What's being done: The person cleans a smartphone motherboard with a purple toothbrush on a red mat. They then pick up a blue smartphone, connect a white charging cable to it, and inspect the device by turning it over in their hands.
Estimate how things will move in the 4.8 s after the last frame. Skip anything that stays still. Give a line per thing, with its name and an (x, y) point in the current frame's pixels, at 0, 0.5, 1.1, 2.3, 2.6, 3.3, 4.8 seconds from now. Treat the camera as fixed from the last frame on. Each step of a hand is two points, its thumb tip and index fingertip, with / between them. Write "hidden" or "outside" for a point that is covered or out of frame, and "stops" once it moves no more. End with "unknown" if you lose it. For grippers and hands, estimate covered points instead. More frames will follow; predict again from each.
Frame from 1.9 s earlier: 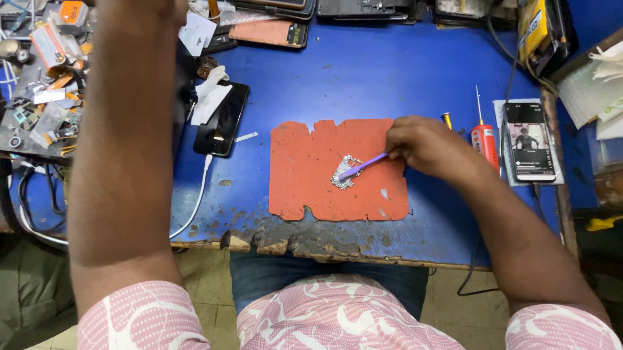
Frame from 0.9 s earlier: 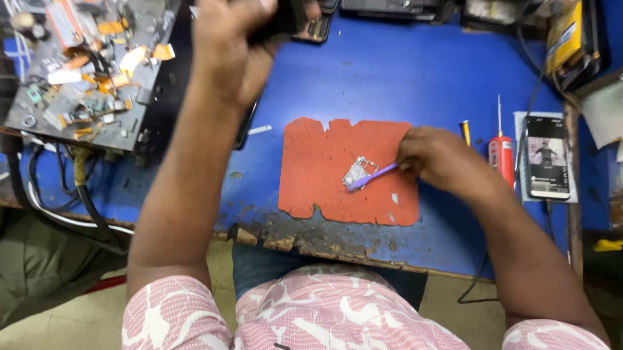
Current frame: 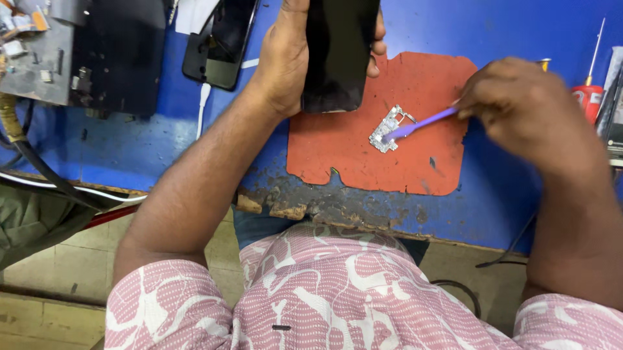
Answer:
purple toothbrush: (430, 120) (417, 119) (425, 113) (439, 109) (428, 117) (445, 107) (418, 123)
blue smartphone: (339, 41) (352, 52) (350, 54) (352, 59) (359, 60) (363, 62) (354, 60)
left hand: outside/(370, 16) outside/(382, 27) (347, 14)/(377, 38) (333, 14)/(377, 44) (336, 23)/(386, 48) (337, 35)/(387, 49) (338, 10)/(384, 37)
right hand: (477, 102)/(468, 106) (462, 106)/(452, 106) (466, 102)/(461, 105) (475, 93)/(471, 102) (467, 104)/(461, 109) (478, 95)/(470, 97) (465, 111)/(458, 115)

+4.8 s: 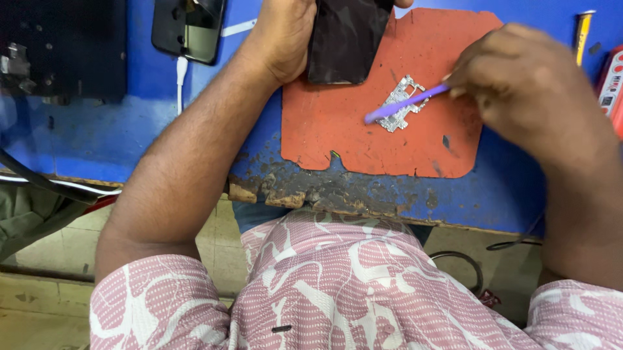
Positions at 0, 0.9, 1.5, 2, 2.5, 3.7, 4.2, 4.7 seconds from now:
purple toothbrush: (424, 96) (452, 76) (458, 78) (428, 100) (456, 80) (478, 30) (491, 15) outside
blue smartphone: (350, 21) (351, 21) (350, 21) (354, 20) (350, 20) outside outside (464, 53)
left hand: outside outside outside outside outside (324, 17)/outside outside (438, 24)/outside
right hand: (480, 80)/(472, 85) (505, 60)/(490, 70) (499, 62)/(487, 70) (489, 82)/(478, 87) (495, 66)/(483, 66) (512, 39)/(506, 27) (509, 31)/outside (494, 56)/(456, 51)

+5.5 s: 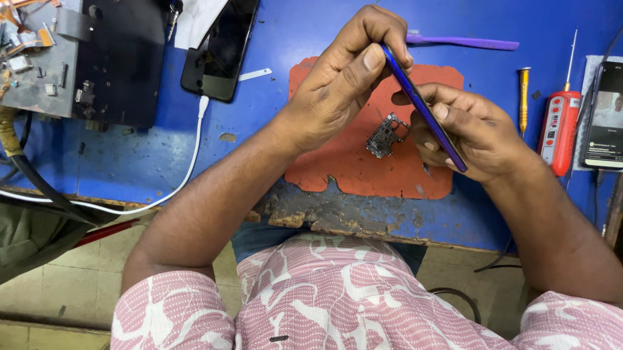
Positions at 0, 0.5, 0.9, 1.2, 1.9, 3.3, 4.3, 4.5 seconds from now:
blue smartphone: (422, 107) (422, 101) (421, 99) (411, 70) (409, 66) (452, 68) (352, 27) (367, 44)
left hand: (375, 54)/(393, 68) (375, 53)/(400, 53) (372, 52)/(403, 39) (371, 44)/(401, 8) (383, 56)/(393, 33) (391, 62)/outside (358, 32)/outside (376, 53)/(388, 10)
right hand: (442, 105)/(399, 100) (447, 100)/(417, 95) (448, 101)/(419, 98) (432, 104)/(437, 72) (417, 118)/(431, 95) (485, 89)/(497, 57) (463, 70)/(471, 35) (461, 60)/(467, 48)

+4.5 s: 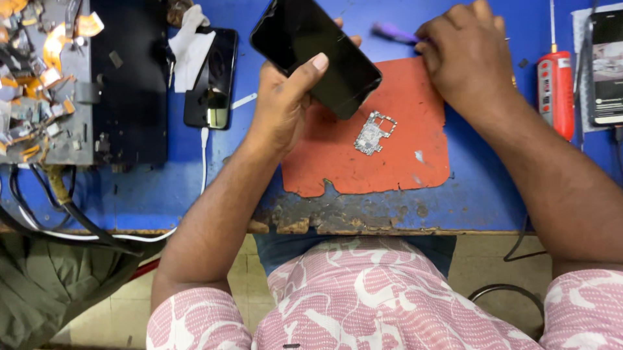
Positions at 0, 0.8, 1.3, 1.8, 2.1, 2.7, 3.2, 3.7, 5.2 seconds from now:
purple toothbrush: (415, 39) (422, 55) (467, 71) stops
blue smartphone: (316, 53) (318, 69) (368, 79) (390, 84) (383, 87) (382, 72) (405, 70) (440, 57) (315, 122)
white charging cable: (148, 239) (148, 239) (148, 239) (148, 239) (148, 239) (148, 239) (157, 237) (165, 249) (175, 245)
left hand: (321, 59)/(331, 21) (265, 30)/(322, 32) (331, 48)/(381, 67) (357, 45)/(390, 87) (355, 51)/(383, 83) (326, 63)/(329, 68) (218, 135)/(200, 132) (216, 127)/(207, 129) (284, 178)/(275, 179)
right hand: (423, 48)/(425, 36) (436, 58)/(434, 51) (390, 105)/(374, 93) (395, 99)/(394, 85) (392, 110)/(385, 91) (379, 110)/(375, 79) (396, 100)/(403, 69) (429, 76)/(438, 54) (300, 156)/(314, 120)

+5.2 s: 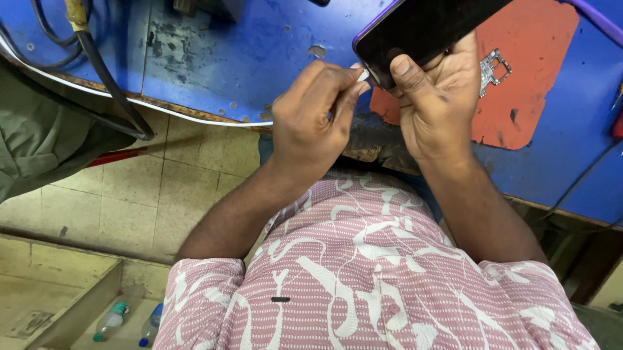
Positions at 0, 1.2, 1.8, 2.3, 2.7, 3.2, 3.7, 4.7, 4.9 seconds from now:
blue smartphone: (433, 21) (431, 22) (415, 19) (382, 17) (360, 7) outside outside outside outside
white charging cable: (224, 123) (229, 122) (234, 124) (224, 125) (214, 125) (210, 126) stops
left hand: (364, 84)/(355, 81) (359, 94)/(342, 50) (378, 75)/(373, 47) (362, 59)/(358, 39) (349, 36)/(344, 17) (344, 37)/(338, 19) (343, 40)/(338, 21) (342, 46)/(337, 26) (341, 43)/(335, 21)
right hand: (399, 60)/(423, 21) (398, 73)/(417, 34) (384, 82)/(397, 49) (395, 90)/(415, 33) (385, 118)/(392, 89) (373, 130)/(375, 114) (369, 136)/(368, 124) (365, 146)/(362, 131) (368, 146)/(362, 129)

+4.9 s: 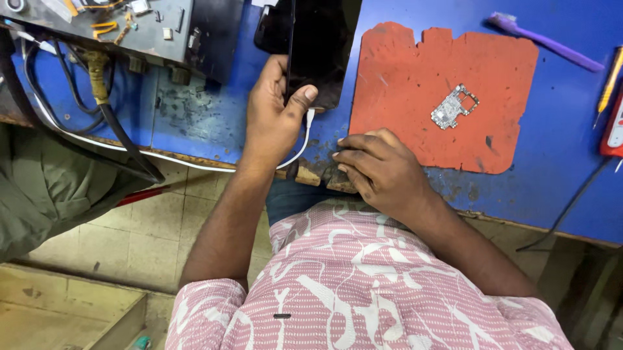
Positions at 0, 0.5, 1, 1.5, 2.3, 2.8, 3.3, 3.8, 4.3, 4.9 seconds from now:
blue smartphone: (323, 44) (323, 48) (323, 47) (324, 49) (354, 63) (345, 72) (339, 71) (344, 72) (345, 74) (375, 61)
white charging cable: (204, 167) (204, 164) (202, 166) (204, 167) (205, 165) (217, 161) (227, 155) (226, 158) (226, 159) (217, 154)
left hand: (314, 85)/(307, 68) (315, 83)/(309, 70) (316, 84)/(308, 70) (317, 86)/(309, 70) (329, 108)/(324, 90) (338, 112)/(326, 80) (341, 110)/(315, 64) (344, 111)/(318, 64) (344, 111)/(319, 61) (332, 124)/(329, 123)
right hand: (347, 171)/(339, 156) (343, 169)/(338, 155) (340, 168)/(337, 155) (340, 168)/(338, 157) (370, 125)/(380, 87) (358, 106)/(376, 73) (365, 102)/(375, 80) (368, 102)/(380, 82) (368, 103)/(383, 78) (378, 80)/(387, 53)

